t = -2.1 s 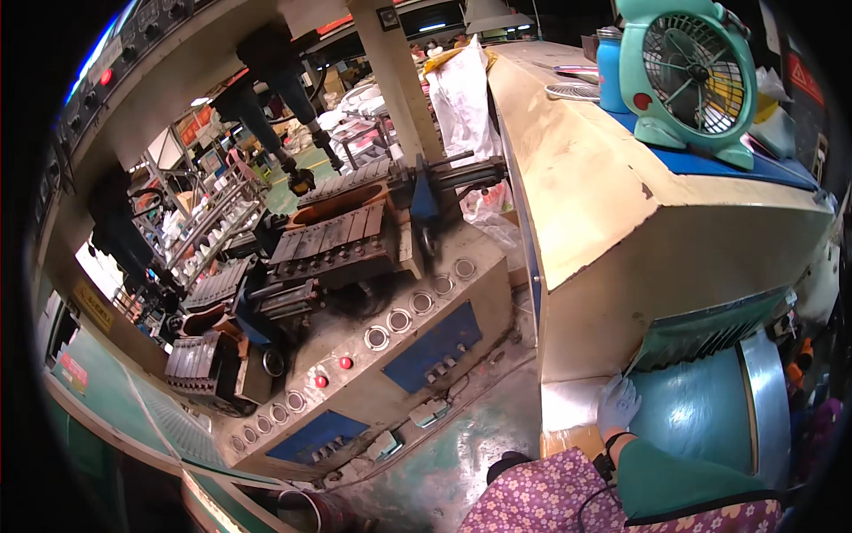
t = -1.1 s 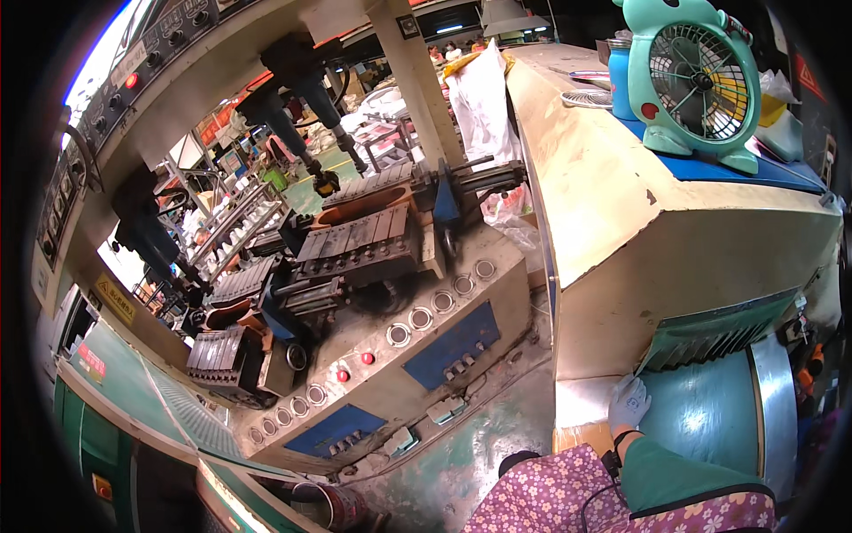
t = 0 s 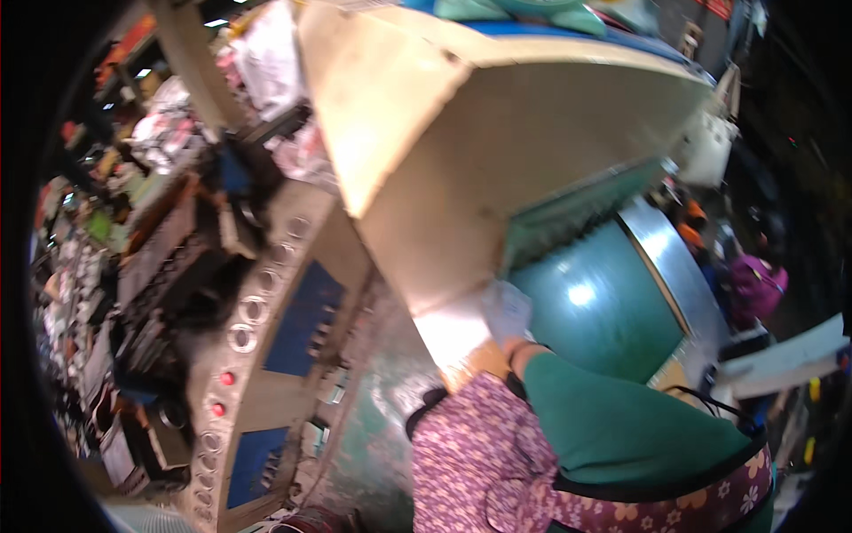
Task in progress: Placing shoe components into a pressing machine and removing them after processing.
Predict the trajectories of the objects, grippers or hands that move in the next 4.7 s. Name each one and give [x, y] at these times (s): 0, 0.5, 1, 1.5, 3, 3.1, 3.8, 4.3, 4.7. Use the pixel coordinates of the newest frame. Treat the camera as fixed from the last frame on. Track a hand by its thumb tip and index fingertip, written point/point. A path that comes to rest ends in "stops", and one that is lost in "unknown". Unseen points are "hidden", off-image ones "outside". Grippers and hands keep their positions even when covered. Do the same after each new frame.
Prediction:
right hand: [488, 298]/[496, 293] [491, 304]/[509, 286] [489, 304]/[509, 283] [490, 304]/[511, 284] [493, 289]/[515, 272] stops

